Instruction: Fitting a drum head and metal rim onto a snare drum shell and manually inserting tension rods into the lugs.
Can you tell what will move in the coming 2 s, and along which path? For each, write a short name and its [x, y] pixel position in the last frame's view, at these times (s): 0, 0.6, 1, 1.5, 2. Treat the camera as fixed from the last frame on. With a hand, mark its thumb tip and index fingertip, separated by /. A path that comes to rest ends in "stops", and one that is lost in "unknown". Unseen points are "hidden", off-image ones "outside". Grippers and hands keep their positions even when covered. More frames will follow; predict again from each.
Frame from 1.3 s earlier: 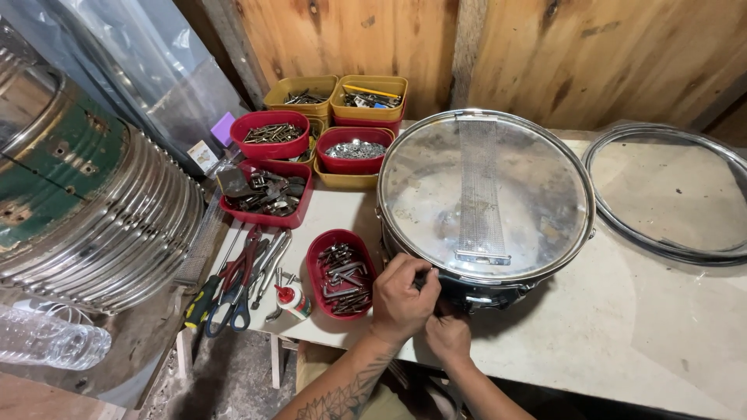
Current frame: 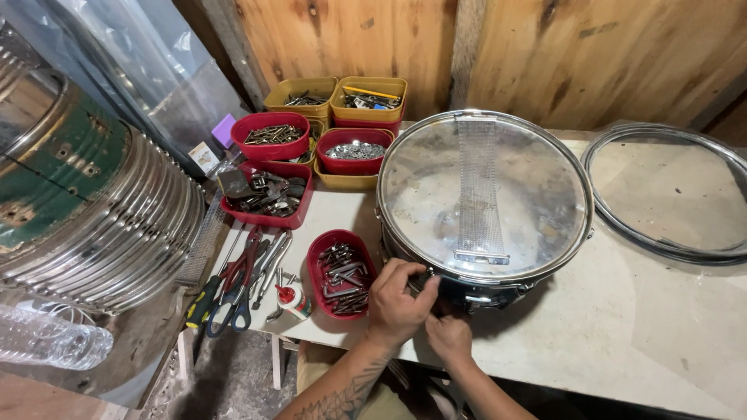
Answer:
snare drum with clear head and metal rim: [484, 208] [484, 208] [484, 208] [488, 210] [518, 219]
left hand: [433, 278]/[424, 270] [401, 291]/[395, 278] [411, 313]/[406, 309] [436, 332]/[423, 333] [490, 366]/[480, 361]
right hand: [425, 309]/[430, 329] [443, 335]/[444, 334] [462, 332]/[476, 353] [480, 333]/[499, 334] [551, 342]/[551, 332]

